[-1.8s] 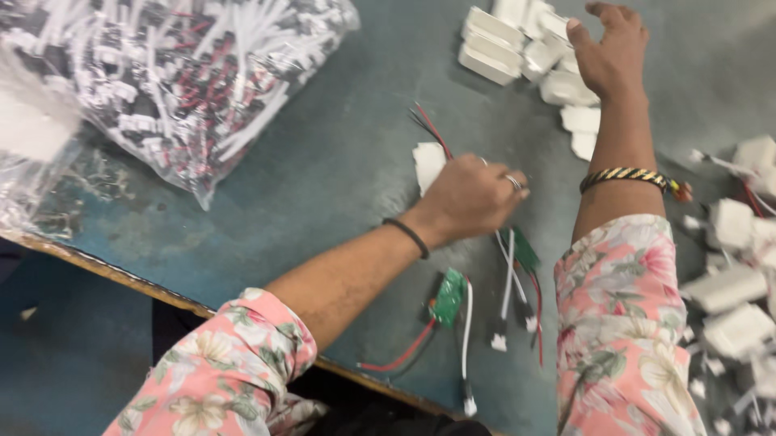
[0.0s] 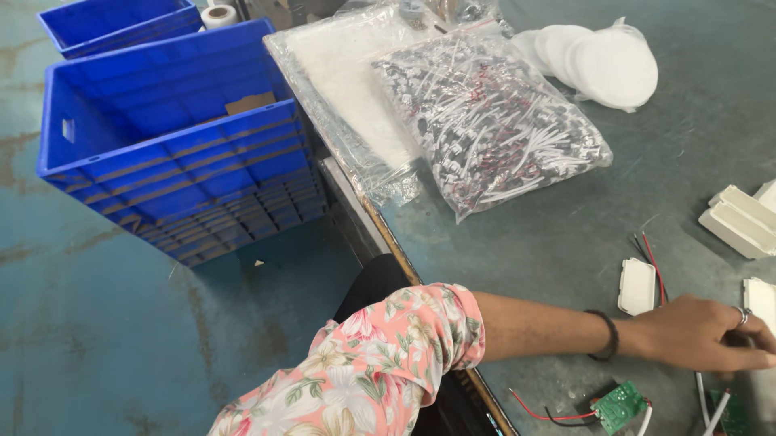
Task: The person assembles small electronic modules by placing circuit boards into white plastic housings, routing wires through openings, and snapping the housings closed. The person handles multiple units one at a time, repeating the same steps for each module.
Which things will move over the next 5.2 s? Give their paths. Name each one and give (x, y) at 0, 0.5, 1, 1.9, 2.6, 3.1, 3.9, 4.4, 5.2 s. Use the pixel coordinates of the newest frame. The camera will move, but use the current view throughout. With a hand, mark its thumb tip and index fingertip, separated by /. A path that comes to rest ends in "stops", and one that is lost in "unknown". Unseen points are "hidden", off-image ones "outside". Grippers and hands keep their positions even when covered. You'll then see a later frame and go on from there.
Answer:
white plastic housing: (736, 230) (666, 216) (685, 233) (715, 332) (722, 330) (703, 328) (713, 326) (744, 325) (674, 332)
green circuit board with wires: hidden (651, 296) (668, 311) (758, 360) (754, 352) outside (746, 353) (759, 359) (704, 337)
left hand: (767, 365)/(768, 354) (690, 218)/(700, 176) (691, 200)/(709, 200) (711, 309)/(729, 302) (740, 325)/(735, 294) (748, 348)/(700, 297) (745, 325)/(716, 305) (722, 351)/(729, 322) (685, 319)/(691, 295)
right hand: (716, 326)/(735, 317) (726, 363)/(739, 363) (653, 319)/(694, 295) outside/(775, 341) outside outside (773, 372)/(766, 351) outside/(775, 356) (727, 354)/(728, 344)

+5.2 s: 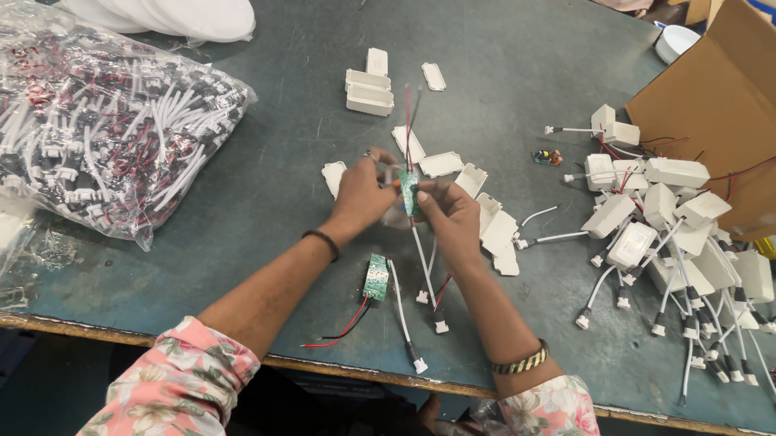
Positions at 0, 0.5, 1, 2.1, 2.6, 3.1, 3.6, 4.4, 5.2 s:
white plastic housing: (396, 200) (408, 204) (408, 194) (412, 198) (396, 179) (395, 174) (396, 183) (399, 177) (399, 177)
green circuit board with wires: (409, 191) (419, 187) (412, 191) (411, 194) (395, 177) (395, 175) (397, 183) stops
left hand: (396, 186)/(390, 166) (406, 185)/(407, 172) (403, 178)/(403, 161) (412, 197)/(423, 150) (400, 182)/(397, 137) (399, 178)/(390, 143) (399, 183)/(388, 150) (403, 179)/(391, 146) (403, 181)/(392, 144)
right hand: (423, 194)/(420, 187) (430, 190)/(430, 184) (421, 194)/(424, 186) (423, 202)/(423, 188) (407, 225)/(414, 197) (423, 206)/(426, 181) (418, 217)/(423, 184) (429, 212)/(422, 187) (419, 208)/(424, 199)

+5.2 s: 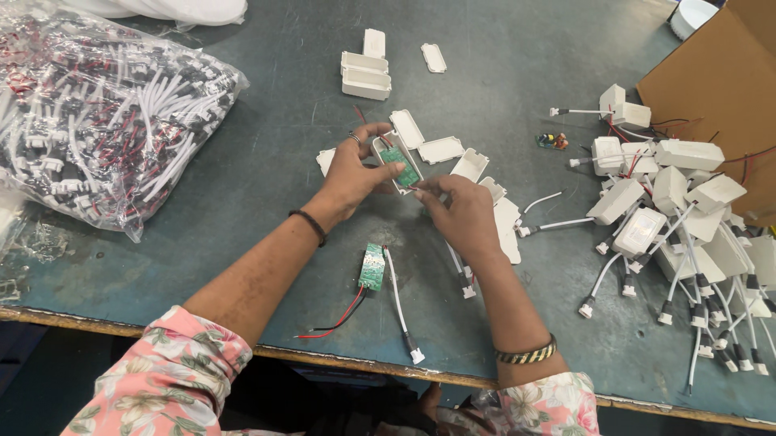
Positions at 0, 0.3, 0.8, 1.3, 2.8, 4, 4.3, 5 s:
white plastic housing: (398, 162) (399, 159) (399, 161) (417, 197) (385, 170) (423, 215) (423, 215) (422, 197)
green circuit board with wires: (399, 165) (400, 160) (401, 163) (417, 198) (385, 172) hidden hidden hidden
white plastic lid: (506, 216) (506, 216) (506, 216) (506, 216) (506, 216) (420, 210) (420, 210) (421, 200)
left hand: (402, 167)/(391, 128) (402, 163)/(389, 125) (402, 166)/(391, 127) (418, 200)/(415, 130) (391, 169)/(385, 137) (430, 189)/(436, 175) (430, 209)/(433, 174) (432, 202)/(428, 136)
right hand: (419, 195)/(424, 185) (424, 186)/(433, 193) (422, 189)/(427, 198) (435, 180)/(429, 168) (502, 208)/(515, 186) (434, 186)/(430, 175) (429, 189)/(424, 175) (428, 189)/(423, 173)

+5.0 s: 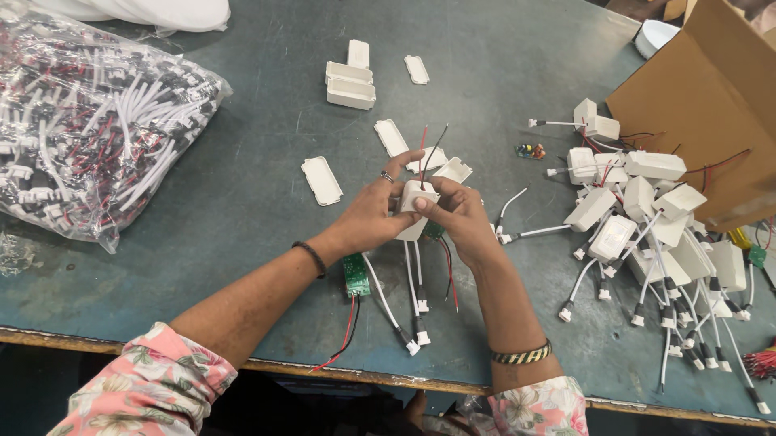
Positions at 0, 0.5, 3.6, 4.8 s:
white plastic housing: (415, 211) (438, 214) (573, 166) (573, 166)
white plastic lid: (416, 216) (436, 220) hidden hidden
white plastic housing: (350, 94) (350, 94) (361, 140) (406, 193)
green circuit board with wires: (434, 229) hidden (430, 228) (480, 199)
left hand: (424, 216)/(420, 151) (444, 231)/(437, 172) (356, 162)/(341, 151) (399, 165)/(422, 165)
right hand: (420, 203)/(414, 186) (443, 179)/(434, 171) (440, 225)/(445, 218) (505, 204)/(494, 204)

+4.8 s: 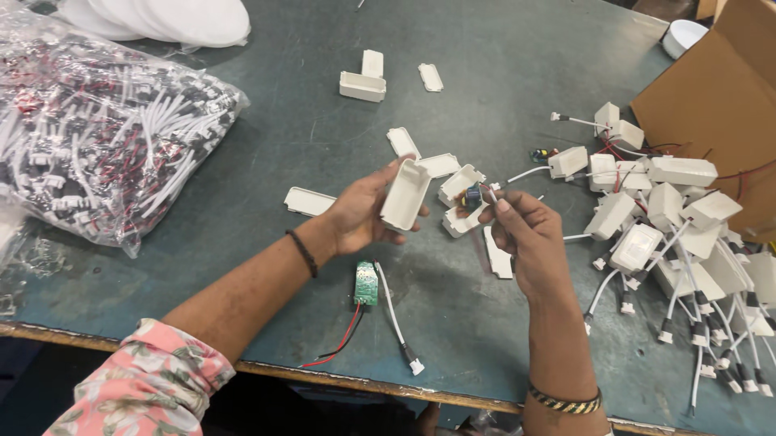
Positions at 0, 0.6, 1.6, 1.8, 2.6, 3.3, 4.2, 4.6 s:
white plastic housing: (405, 194) (421, 203) (410, 223) (404, 217) (391, 186) (397, 184) (438, 255) (438, 258)
green circuit board with wires: (473, 197) (473, 195) (423, 214) (413, 211) (391, 183) (396, 181) (440, 251) (439, 254)
left hand: (395, 166)/(420, 166) (419, 226)/(429, 160) (413, 193)/(415, 185) (425, 217)/(412, 185) (396, 187)/(384, 151) (402, 183)/(392, 151) (441, 261)/(446, 199) (441, 266)/(454, 198)
right hand: (501, 203)/(490, 203) (502, 202)/(491, 199) (439, 238)/(424, 228) (437, 245)/(416, 237) (419, 247)/(410, 230) (424, 249)/(427, 235) (457, 216)/(454, 214) (452, 217)/(443, 214)

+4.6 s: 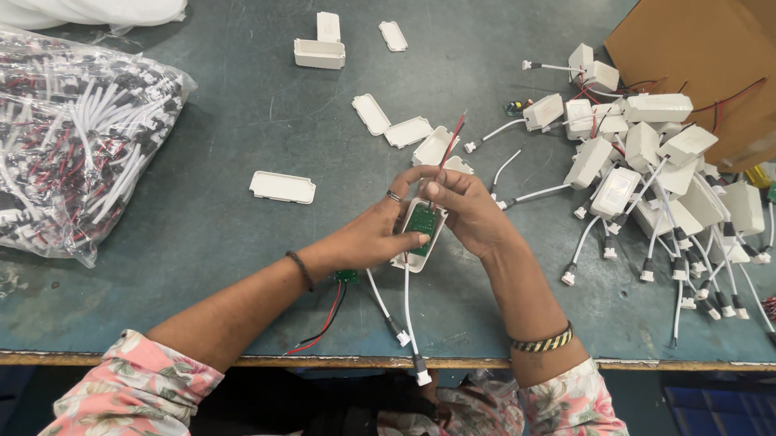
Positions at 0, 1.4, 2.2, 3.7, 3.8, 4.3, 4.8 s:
white plastic housing: (420, 233) (400, 206) (400, 203) (259, 71) (288, 78) (313, 94) (356, 136)
green circuit board with wires: (421, 228) (402, 201) (402, 197) (258, 69) (286, 74) (311, 93) (353, 132)
white plastic lid: (283, 187) (283, 187) (283, 187) (283, 187) (283, 187) (401, 103) (333, 136)
left hand: (423, 240)/(431, 167) (411, 215)/(408, 145) (411, 210)/(409, 165) (269, 65)/(245, 34) (294, 75)/(272, 43) (324, 93)/(299, 63) (326, 107)/(367, 122)
right hand: (431, 187)/(422, 185) (416, 193)/(411, 163) (414, 190)/(416, 169) (387, 180)/(387, 162) (349, 181)/(347, 159) (417, 116)/(427, 105) (351, 138)/(359, 114)

